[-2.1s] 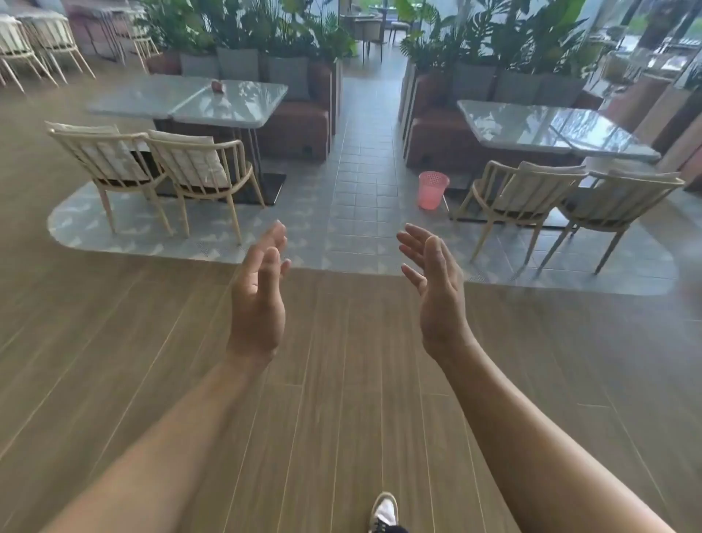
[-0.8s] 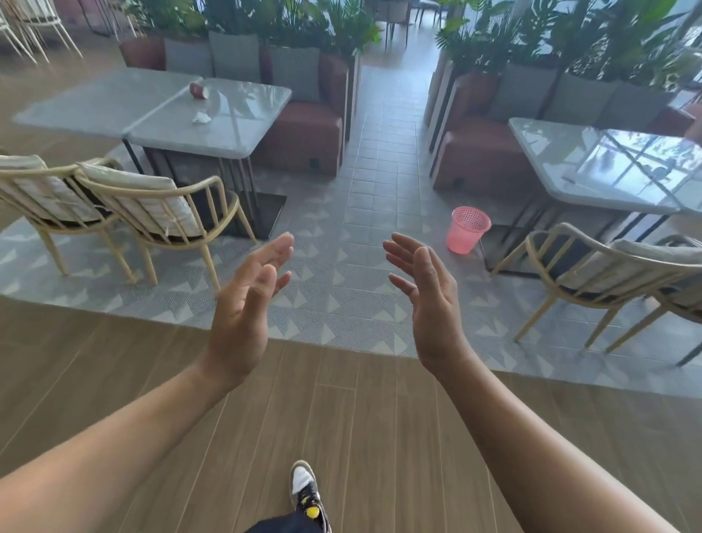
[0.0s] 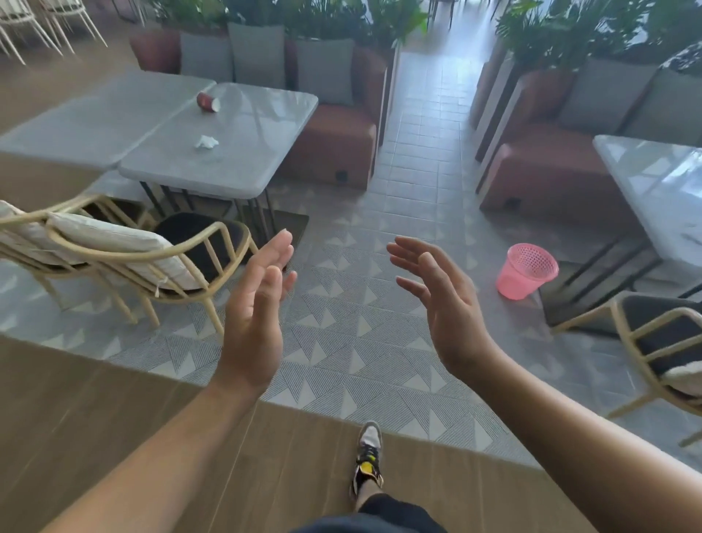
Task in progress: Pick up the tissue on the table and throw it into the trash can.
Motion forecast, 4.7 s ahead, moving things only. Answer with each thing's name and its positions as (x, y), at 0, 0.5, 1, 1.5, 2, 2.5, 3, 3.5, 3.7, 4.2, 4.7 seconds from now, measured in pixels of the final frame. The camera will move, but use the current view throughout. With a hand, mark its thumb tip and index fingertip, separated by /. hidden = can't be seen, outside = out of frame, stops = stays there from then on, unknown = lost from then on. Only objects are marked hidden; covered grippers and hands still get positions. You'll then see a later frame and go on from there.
crumpled white tissue: (206, 143) (206, 143) (206, 143) (206, 143) (206, 143) (206, 143) (206, 143) (210, 144) (221, 137) (265, 117) (349, 98)
left hand: (275, 264)/(290, 232) (296, 116)/(303, 107) (256, 63)/(263, 52) (232, 48)/(234, 48) (223, 39)/(219, 40) (189, 75)/(184, 83) (184, 118)/(180, 124) (192, 120)/(195, 132) (199, 117)/(202, 122) (236, 86)/(239, 91) (317, 66)/(322, 68)
right hand: (422, 255)/(396, 240) (387, 116)/(368, 115) (319, 58)/(309, 59) (283, 37)/(275, 42) (255, 22)/(246, 31) (212, 54)/(205, 63) (201, 113)/(200, 121) (200, 120)/(198, 132) (210, 116)/(208, 126) (256, 100)/(253, 103) (347, 81)/(342, 83)

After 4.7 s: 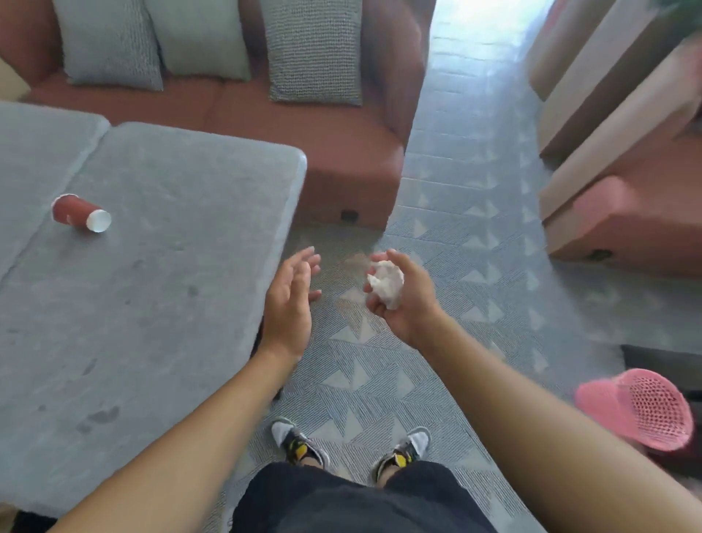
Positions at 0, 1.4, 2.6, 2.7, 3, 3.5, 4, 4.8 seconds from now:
crumpled white tissue: (386, 282) outside outside outside outside (691, 430) (663, 395) (663, 395)
left hand: (303, 260)/(316, 248) outside outside outside outside outside outside outside
right hand: (382, 257)/(370, 266) outside outside outside outside outside outside outside

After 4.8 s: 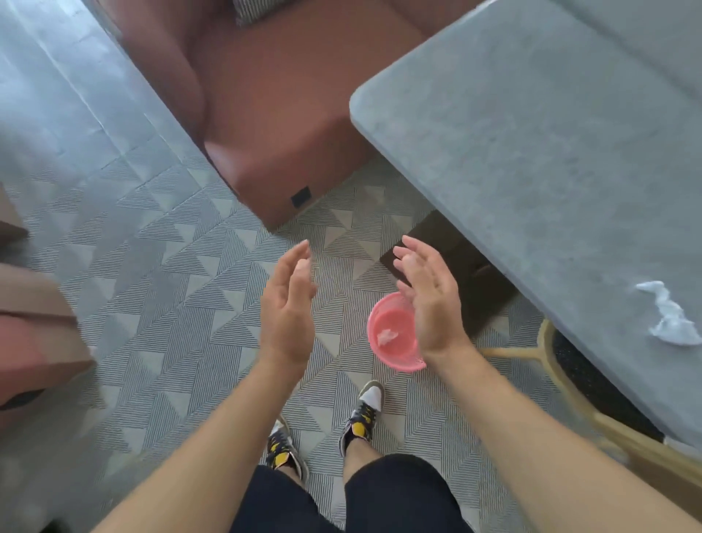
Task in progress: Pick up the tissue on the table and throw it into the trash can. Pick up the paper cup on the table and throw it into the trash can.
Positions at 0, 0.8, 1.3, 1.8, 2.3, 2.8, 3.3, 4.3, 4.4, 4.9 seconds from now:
left hand: (304, 263)/(314, 244) outside unknown
right hand: (408, 259)/(400, 239) outside unknown

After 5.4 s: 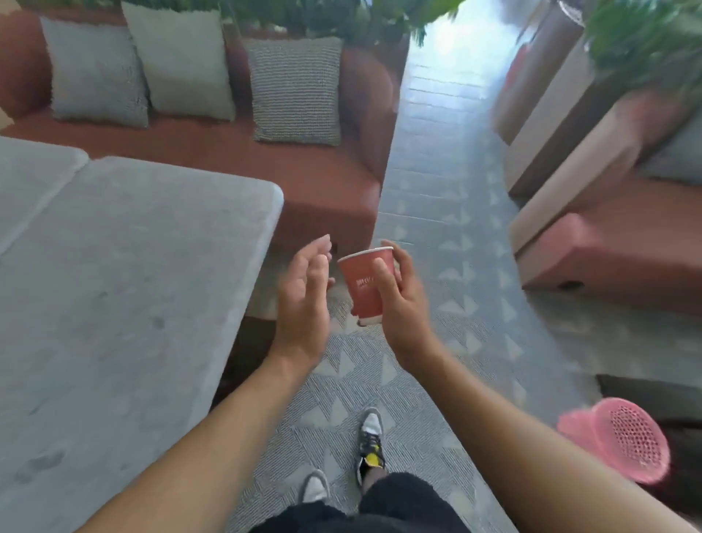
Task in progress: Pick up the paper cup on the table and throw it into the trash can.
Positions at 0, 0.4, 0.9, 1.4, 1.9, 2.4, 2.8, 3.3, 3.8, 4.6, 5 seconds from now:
red paper cup: (367, 284) (524, 403) outside outside outside outside (698, 468) (610, 458) (608, 443) stops
left hand: (319, 254)/(329, 236) (505, 361)/(511, 336) outside outside outside outside outside (645, 421)/(643, 419) (657, 420)/(656, 417) outside outside
right hand: (375, 262)/(380, 246) (532, 397)/(564, 375) outside outside outside outside outside (621, 446)/(639, 461) (646, 453)/(647, 457) outside outside

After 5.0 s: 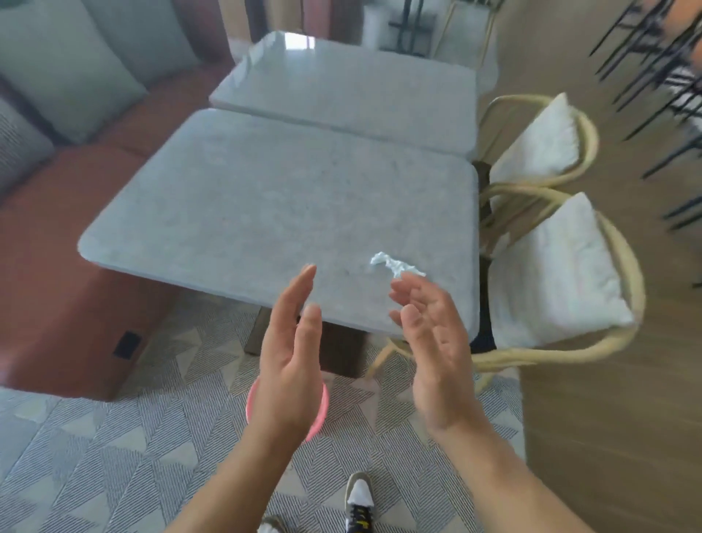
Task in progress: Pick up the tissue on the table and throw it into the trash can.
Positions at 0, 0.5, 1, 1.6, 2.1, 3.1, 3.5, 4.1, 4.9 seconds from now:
twisted white tissue: (397, 266) (397, 266) (397, 266) (397, 266) (397, 266) (397, 266) (387, 274) (344, 289) (287, 390)
left hand: (313, 307)/(315, 268) (309, 135)/(336, 68) (224, 168)/(301, 83) (349, 153)/(362, 125) (386, 154)/(389, 142) (379, 226)/(384, 217) (379, 235)/(383, 225) (318, 246)/(323, 234) (196, 357)/(211, 338)
right hand: (404, 306)/(395, 278) outside/(663, 114) outside/(686, 150) (570, 174)/(560, 150) (494, 162)/(490, 150) (393, 275)/(398, 245) (396, 272)/(384, 264) (342, 270)/(339, 266) (258, 376)/(256, 372)

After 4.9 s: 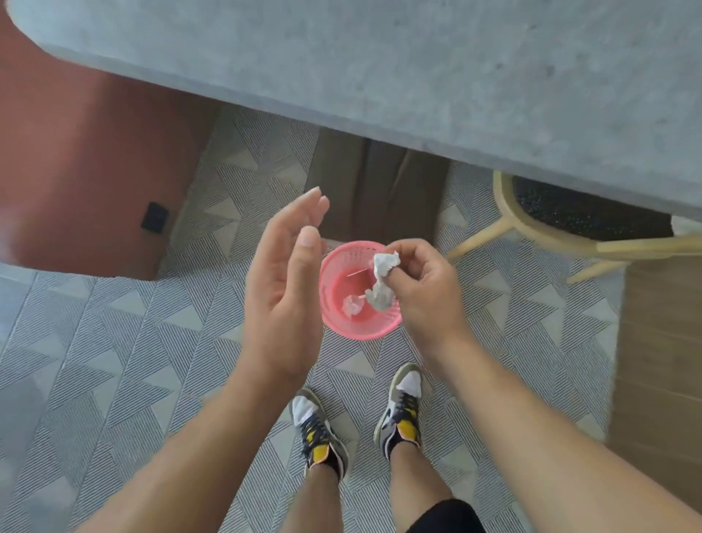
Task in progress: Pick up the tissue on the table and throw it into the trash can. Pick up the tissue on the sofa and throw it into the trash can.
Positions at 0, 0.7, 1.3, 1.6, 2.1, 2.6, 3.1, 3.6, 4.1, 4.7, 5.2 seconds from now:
twisted white tissue: (383, 280) (355, 305) (355, 305) (355, 305) (355, 305) (355, 305) (355, 305) hidden hidden hidden hidden
left hand: (306, 230)/(318, 193) (332, 274)/(341, 257) (323, 258)/(330, 239) (349, 264)/(355, 228) unknown
right hand: (379, 265)/(379, 258) (380, 295)/(377, 279) (387, 268)/(385, 260) (436, 247)/(425, 237) unknown

